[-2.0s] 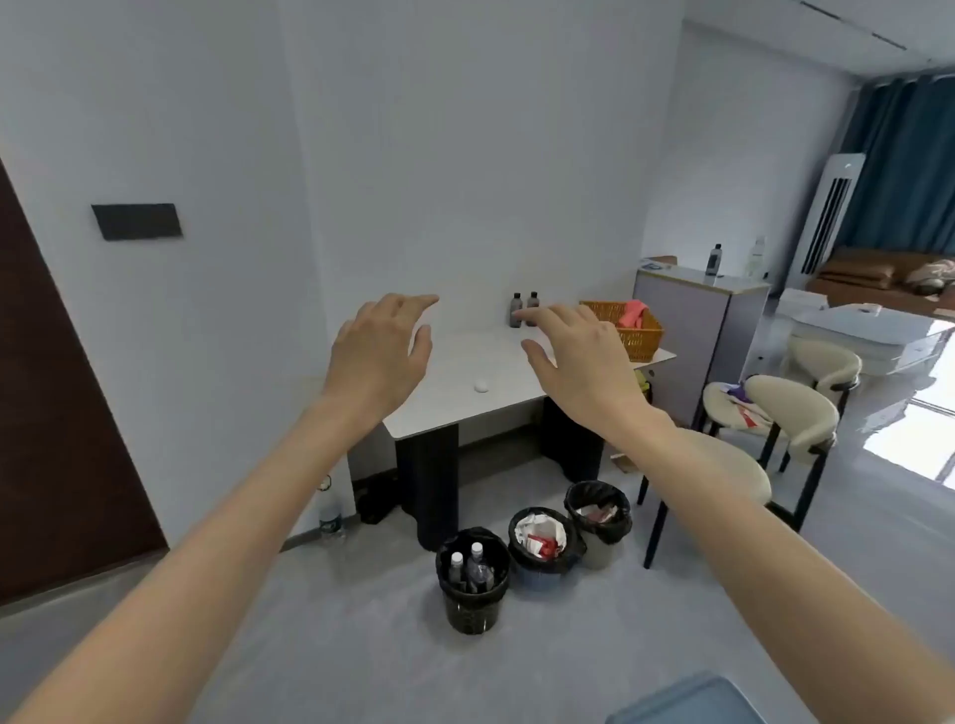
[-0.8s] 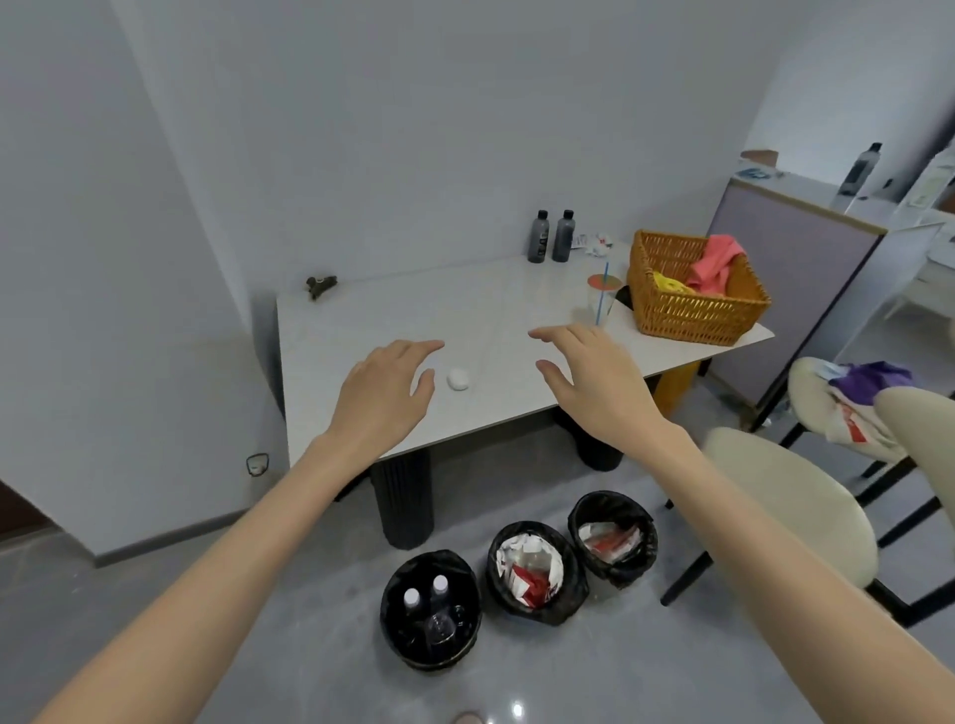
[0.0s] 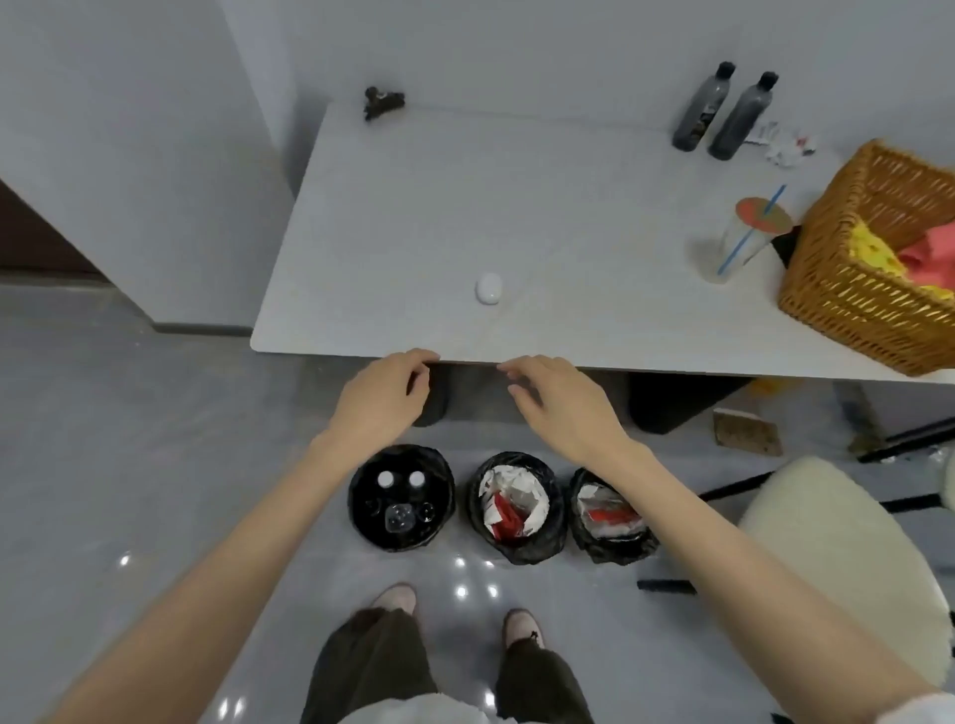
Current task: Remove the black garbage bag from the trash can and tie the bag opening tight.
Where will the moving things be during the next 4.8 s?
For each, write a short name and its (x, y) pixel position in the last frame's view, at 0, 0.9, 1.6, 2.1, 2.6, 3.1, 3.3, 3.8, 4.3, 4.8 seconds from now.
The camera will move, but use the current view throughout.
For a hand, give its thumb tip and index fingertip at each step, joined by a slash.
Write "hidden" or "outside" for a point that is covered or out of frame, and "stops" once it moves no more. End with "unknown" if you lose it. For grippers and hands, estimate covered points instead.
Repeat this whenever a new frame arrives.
black garbage bag with bottles inside: (401, 497) (401, 497) (401, 497) (401, 497) (402, 497) (407, 501) (410, 506) (412, 513) (411, 525) (410, 527)
left hand: (425, 370)/(439, 354) (377, 519)/(380, 501) (366, 556)/(371, 537) (365, 564)/(368, 546) (369, 543)/(371, 525) (376, 571)/(373, 563) (388, 578)/(382, 570) (385, 579)/(387, 578) (391, 589)/(389, 594) (390, 580)/(388, 578)
right hand: (516, 384)/(503, 365) (433, 499)/(426, 486) (436, 536)/(428, 522) (430, 548)/(422, 533) (419, 543)/(413, 532) (415, 555)/(412, 549) (423, 563)/(417, 556) (431, 569)/(422, 564) (421, 597)/(420, 580) (459, 553)/(451, 549)

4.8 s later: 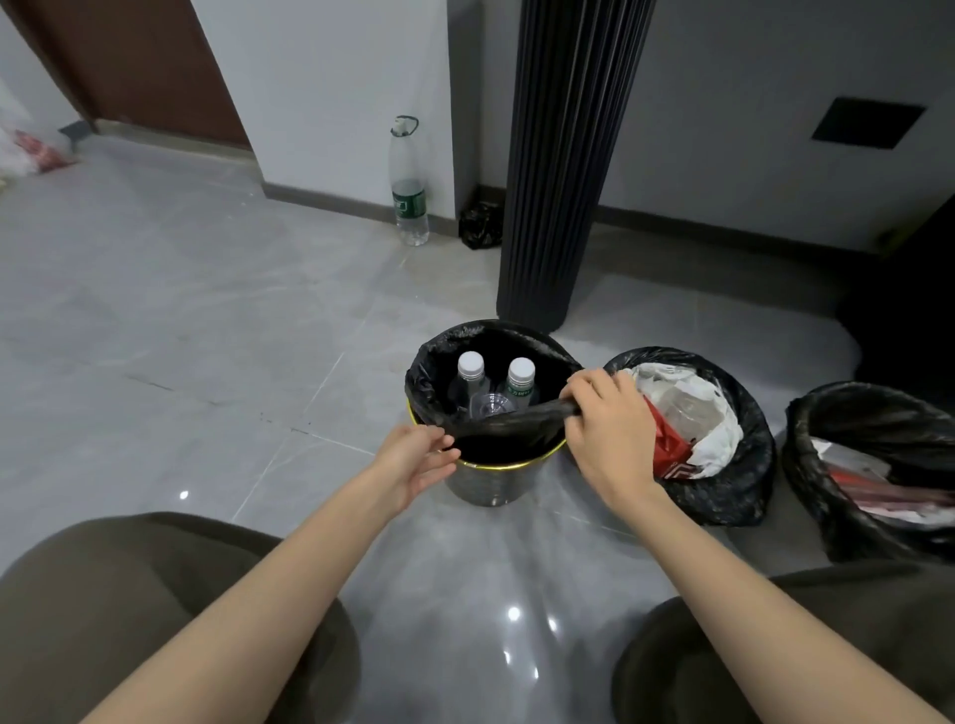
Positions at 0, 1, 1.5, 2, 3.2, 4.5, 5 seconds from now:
black garbage bag with bottles inside: (492, 396) (494, 398) (499, 404) (495, 454) (482, 421) (510, 285) (586, 358)
left hand: (443, 433)/(440, 430) (400, 383)/(408, 386) (430, 352)/(451, 357) (491, 474)/(451, 380) (464, 419)/(457, 431) (445, 405)/(449, 415) (455, 356)/(470, 364)
right hand: (582, 413)/(569, 405) (585, 391)/(581, 389) (585, 395)/(561, 378) (503, 510)/(545, 416) (481, 413)/(482, 407) (576, 209)/(572, 208) (634, 218)/(631, 225)

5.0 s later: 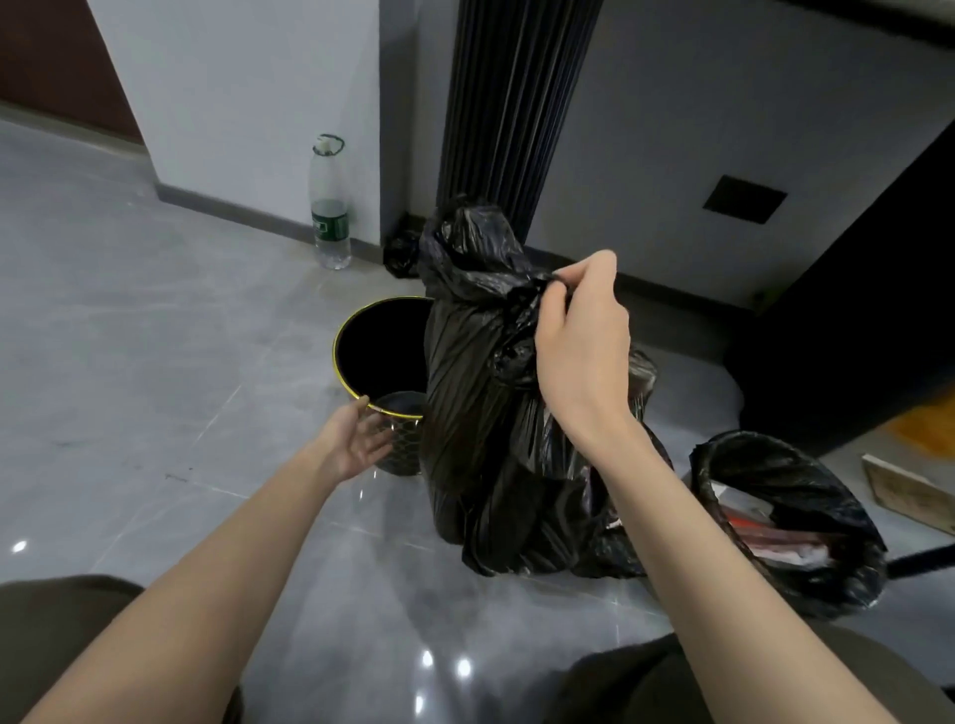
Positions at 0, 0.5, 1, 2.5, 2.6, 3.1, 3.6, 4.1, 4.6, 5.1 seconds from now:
black garbage bag with bottles inside: (510, 411) (455, 477) (410, 653) (425, 638) (421, 633) (406, 639) (403, 641) (416, 631) (421, 638) (425, 643)
left hand: (370, 401)/(386, 411) (391, 348)/(426, 365) (380, 529)/(382, 526) (230, 522)/(250, 497) (227, 525)/(246, 500) (249, 521)/(274, 503) (306, 519)/(329, 519) (277, 522)/(294, 521) (351, 616)/(363, 537) (349, 580)/(372, 595)
right hand: (562, 279)/(559, 285) (514, 393)/(514, 401) (428, 539)/(432, 550) (392, 644)/(427, 514) (396, 624)/(416, 532) (370, 583)/(390, 539) (302, 608)/(345, 594) (375, 579)/(382, 576) (396, 602)/(391, 590) (371, 606)/(383, 607)

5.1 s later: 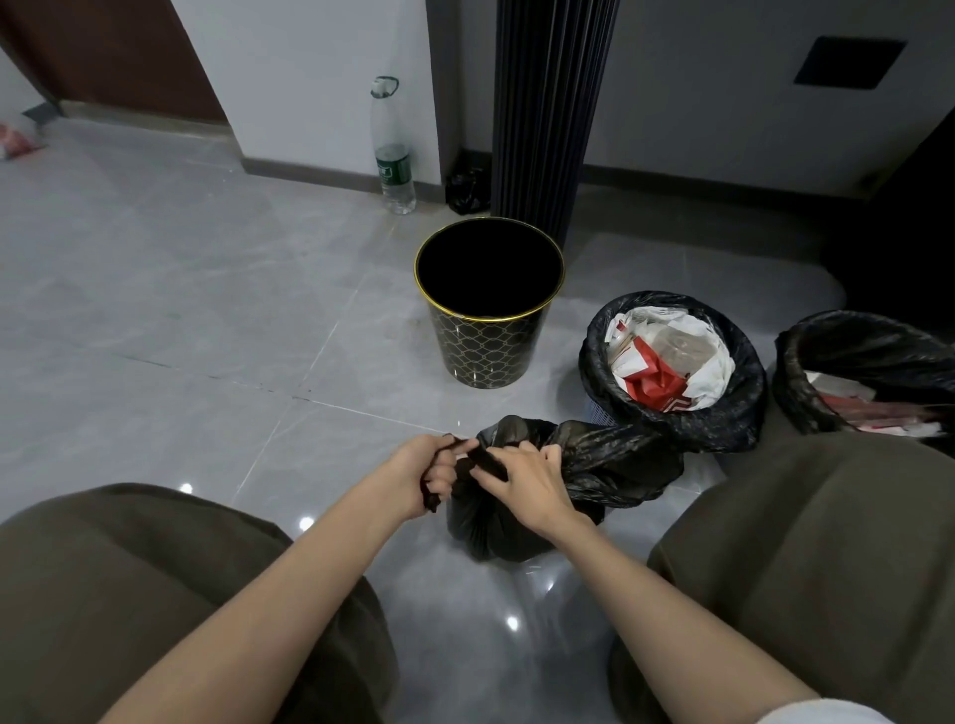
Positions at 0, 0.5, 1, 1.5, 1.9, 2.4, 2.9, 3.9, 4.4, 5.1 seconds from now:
black garbage bag with bottles inside: (521, 490) (516, 494) (514, 498) (518, 497) (516, 500) (515, 500) (513, 501) (516, 501) (517, 506) (519, 514)
left hand: (453, 440)/(473, 446) (465, 455)/(454, 460) (464, 431)/(477, 438) (440, 464)/(434, 456) (468, 418)/(476, 434) (415, 453)/(421, 453) (463, 385)/(461, 416) (492, 398)/(516, 411) (500, 399)/(521, 407) (577, 510)/(555, 414)
right hand: (473, 464)/(482, 469) (485, 467)/(491, 474) (480, 466)/(487, 477) (492, 462)/(498, 476) (489, 464)/(495, 472) (497, 462)/(500, 471) (485, 463)/(489, 467) (617, 493)/(611, 447) (640, 540)/(647, 450) (605, 444)/(586, 452)

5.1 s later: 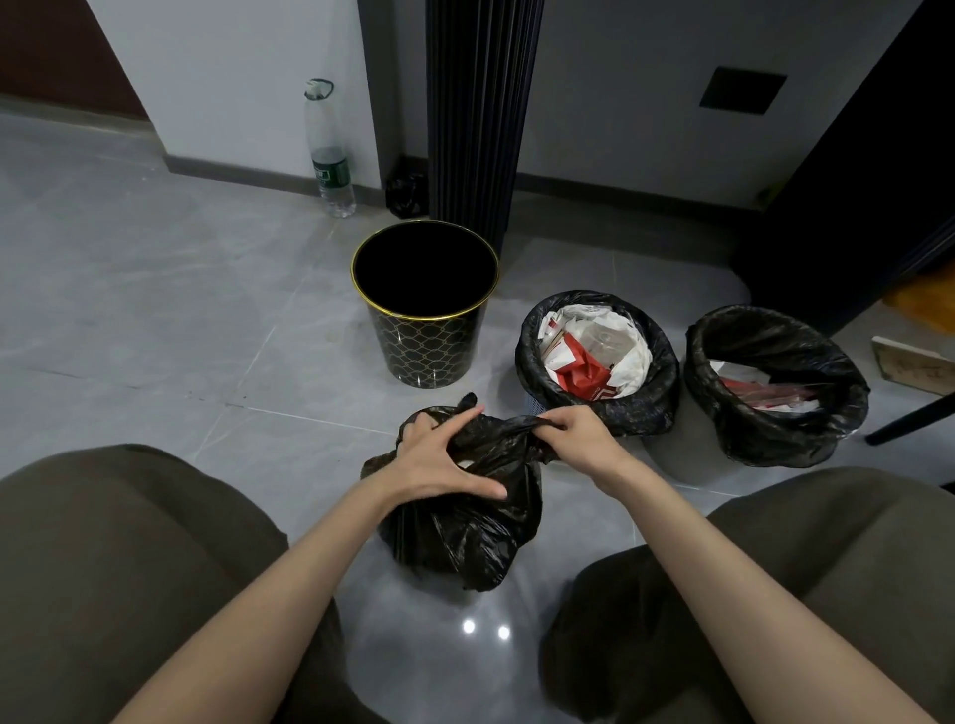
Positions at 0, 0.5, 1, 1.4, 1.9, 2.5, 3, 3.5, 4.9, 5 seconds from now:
left hand: (507, 491)/(488, 404) (496, 463)/(490, 453) (480, 470)/(483, 451) (491, 485)/(483, 462) (512, 478)/(481, 448) (495, 467)/(484, 462) (491, 470)/(483, 469) (485, 476)/(480, 461) (481, 461)/(486, 467) (480, 460)/(485, 466)
right hand: (534, 429)/(516, 438) (538, 414)/(519, 414) (489, 477)/(480, 439) (485, 432)/(481, 440) (501, 430)/(488, 428) (531, 432)/(511, 422) (513, 460)/(495, 446) (486, 466)/(499, 492) (511, 448)/(515, 485) (519, 431)/(512, 462)

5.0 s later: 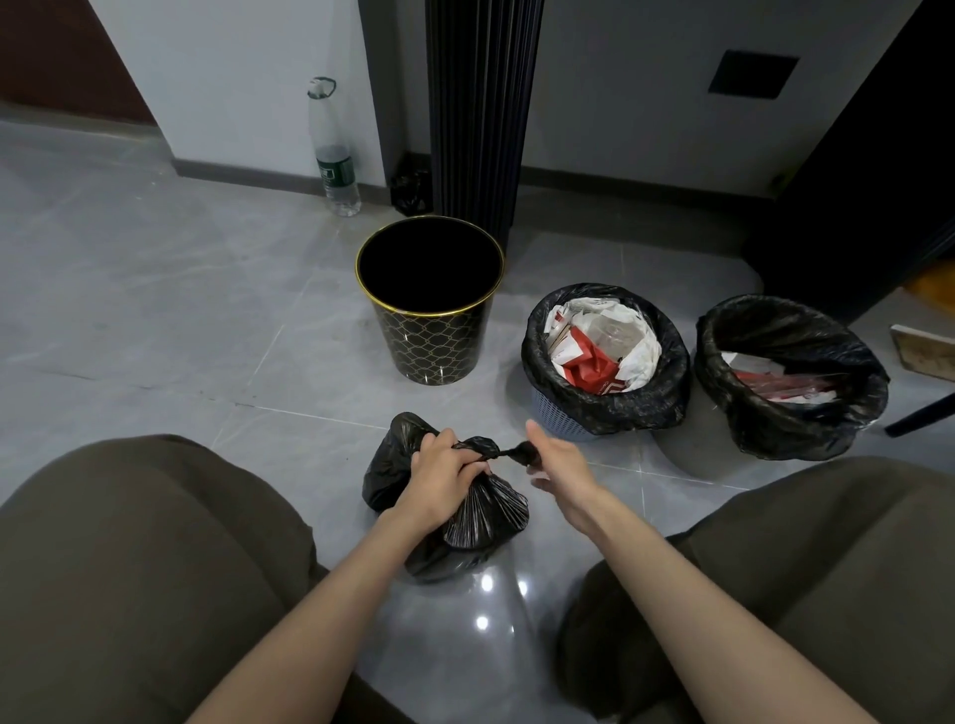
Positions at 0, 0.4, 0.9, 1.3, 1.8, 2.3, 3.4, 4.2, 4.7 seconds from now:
black garbage bag with bottles inside: (449, 500) (448, 502) (448, 500) (463, 501) (468, 502) (470, 504) (477, 515) stops
left hand: (486, 456)/(492, 462) (490, 461)/(496, 466) (484, 459)/(490, 457) (436, 458)/(461, 436) (400, 434)/(424, 424) (470, 441)/(472, 464) (467, 459)/(478, 450) (411, 462)/(426, 472) (429, 441)/(436, 453)
right hand: (526, 426)/(519, 457) (515, 449)/(516, 475) (509, 426)/(514, 443) (493, 446)/(486, 429) (506, 426)/(501, 439) (484, 434)/(480, 458) (485, 445)/(469, 454) (541, 470)/(534, 470) (525, 455)/(519, 462)

